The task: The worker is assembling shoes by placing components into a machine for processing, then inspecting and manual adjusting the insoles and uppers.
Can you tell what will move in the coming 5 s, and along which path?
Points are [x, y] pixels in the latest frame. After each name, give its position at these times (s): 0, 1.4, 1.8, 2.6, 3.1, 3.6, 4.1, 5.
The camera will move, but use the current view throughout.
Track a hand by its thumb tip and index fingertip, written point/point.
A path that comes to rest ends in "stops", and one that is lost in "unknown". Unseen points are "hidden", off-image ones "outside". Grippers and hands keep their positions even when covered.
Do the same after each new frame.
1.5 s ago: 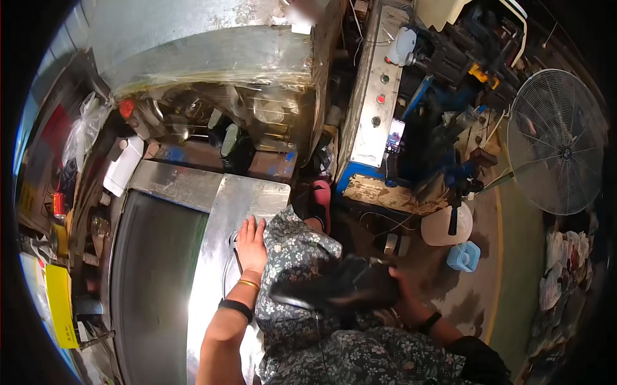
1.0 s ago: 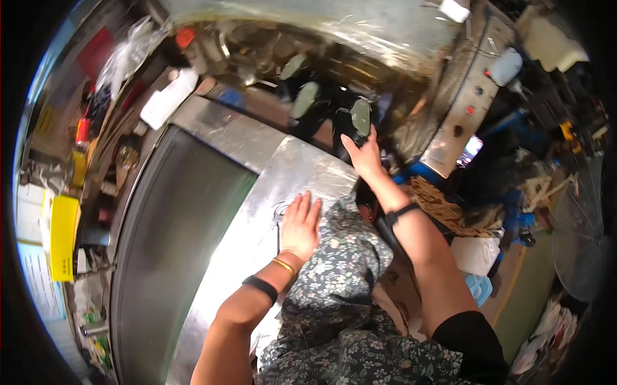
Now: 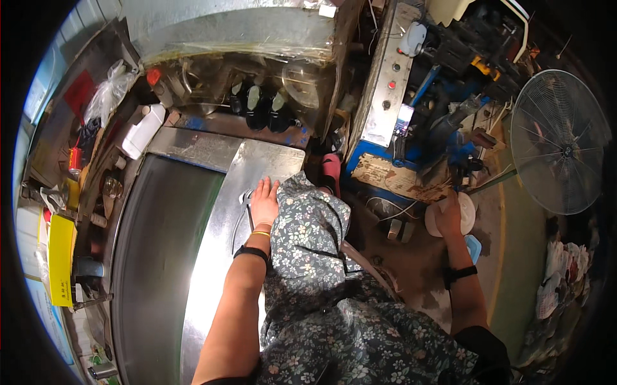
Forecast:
black leather shoe on a last: hidden hidden [149, 347] [149, 347] [149, 347] [149, 347] [149, 347] [156, 321]
left hand: [274, 196]/[277, 181] [261, 201]/[265, 186] [264, 201]/[269, 186] [256, 199]/[262, 184] [256, 199]/[263, 184] [266, 202]/[267, 187] [194, 284]/[183, 272] [166, 324]/[171, 320]
right hand: [436, 203]/[451, 188] [443, 186]/[442, 192] [444, 191]/[450, 193] unknown

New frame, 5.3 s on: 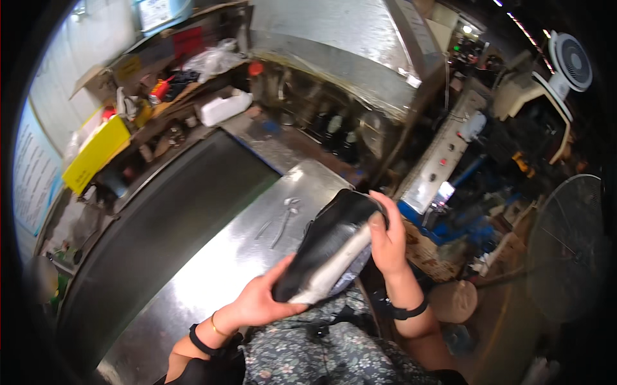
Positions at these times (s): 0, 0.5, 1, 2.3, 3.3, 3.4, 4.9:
black leather shoe on a last: [330, 246] [362, 295] [346, 258] [328, 266] [323, 277] [322, 278] [333, 270]
left hand: [298, 306]/[287, 255] [369, 327]/[374, 279] [341, 274]/[346, 230] [308, 241]/[310, 237] [305, 261]/[307, 242] [302, 250]/[309, 235] [321, 275]/[312, 236]
right hand: [370, 222]/[374, 194] [369, 337]/[377, 298] [336, 273]/[351, 237] [334, 272]/[346, 252] [329, 286]/[347, 262] [328, 286]/[346, 262] [341, 252]/[336, 223]

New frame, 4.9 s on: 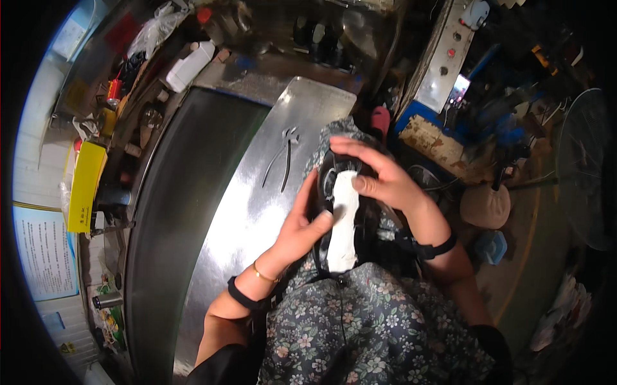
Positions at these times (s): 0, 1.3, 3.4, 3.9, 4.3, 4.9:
black leather shoe on a last: [343, 214] [336, 210] [268, 52] stops
black leather shoe on a last: hidden hidden hidden hidden [146, 336] [145, 301]
left hand: [335, 217]/[314, 170] [325, 259]/[315, 235] [193, 220]/[188, 211] [192, 271]/[186, 269] [202, 253]/[189, 252] [173, 289]/[166, 301]
right hand: [350, 186]/[335, 149] [318, 171]/[320, 154] [307, 191]/[304, 186] [316, 186]/[314, 182] [317, 176]/[312, 172] [315, 186]/[314, 181]

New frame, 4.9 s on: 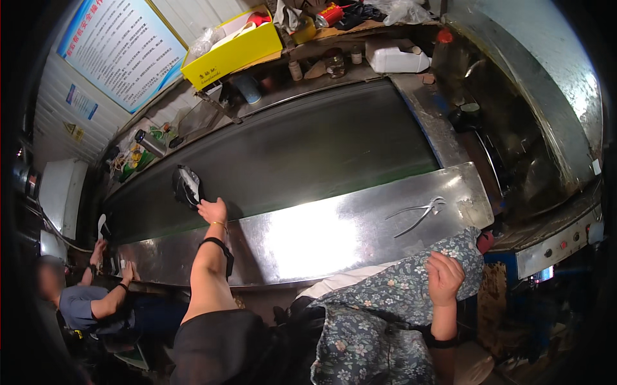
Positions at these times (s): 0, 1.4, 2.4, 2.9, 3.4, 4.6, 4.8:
black leather shoe on a last: [188, 187] [379, 195] hidden [499, 348] [473, 336] [465, 339] [471, 344]
left hand: [218, 199]/[202, 200] [300, 200]/[311, 204] [465, 316]/[483, 289] [466, 290]/[482, 263] [472, 287]/[485, 263] [456, 258]/[463, 244] [465, 252]/[469, 258]
right hand: [429, 264]/[433, 260] [439, 249]/[444, 235] [446, 319]/[480, 292] [463, 300]/[453, 286] [457, 299]/[468, 288] [429, 314]/[455, 300] [449, 309]/[455, 292]

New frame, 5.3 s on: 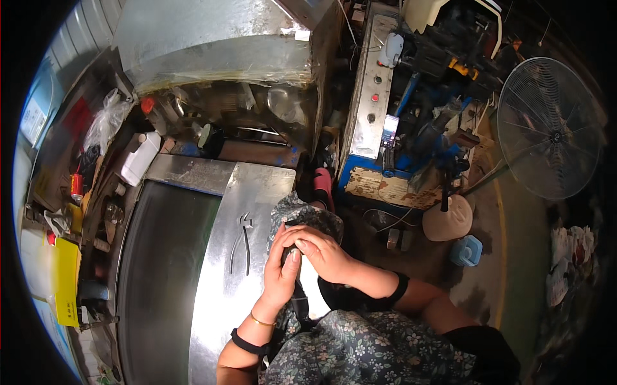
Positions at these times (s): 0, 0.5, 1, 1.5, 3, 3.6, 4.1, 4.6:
black leather shoe on a last: [310, 279] [350, 271] [374, 272] [381, 266] [288, 227] [236, 133] [259, 123] [259, 123]
left hand: [297, 253]/[295, 232] [307, 269]/[294, 233] [314, 278]/[289, 227] [314, 283]/[291, 228] [214, 257]/[207, 238] [222, 148]/[208, 140] [264, 214]/[258, 195] [258, 216]/[261, 198]
right hand: [297, 245]/[288, 240] [313, 265]/[293, 239] [298, 255]/[289, 238] [312, 250]/[300, 230] [327, 233]/[318, 216] [451, 189]/[459, 185] [436, 190]/[450, 183] [437, 189]/[449, 183]

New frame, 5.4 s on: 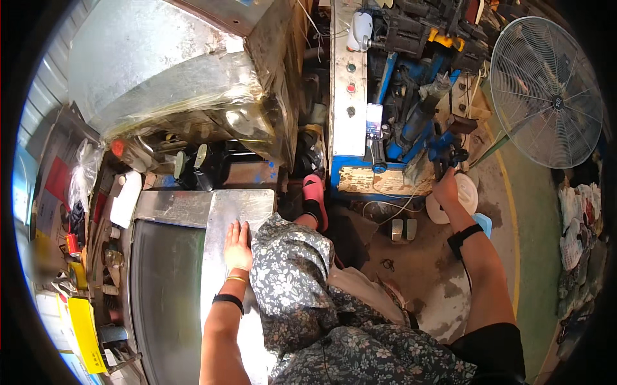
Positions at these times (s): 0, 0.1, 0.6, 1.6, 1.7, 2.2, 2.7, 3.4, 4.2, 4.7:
black leather shoe on a last: hidden hidden hidden hidden hidden hidden hidden outside outside [157, 363]
left hand: [248, 241]/[244, 223] [247, 241]/[243, 223] [247, 241]/[244, 223] [247, 224]/[232, 209] [235, 200]/[218, 190] [212, 184]/[203, 182] [206, 358]/[194, 359] [224, 332]/[206, 330] outside [201, 366]/[198, 348]
right hand: [433, 180]/[446, 170] [433, 179]/[446, 169] [435, 179]/[446, 170] [435, 180]/[449, 167] [438, 180]/[453, 167] [443, 182]/[458, 167] [434, 178]/[447, 168] [370, 169]/[380, 150] [417, 190]/[427, 176] [309, 237]/[300, 216]

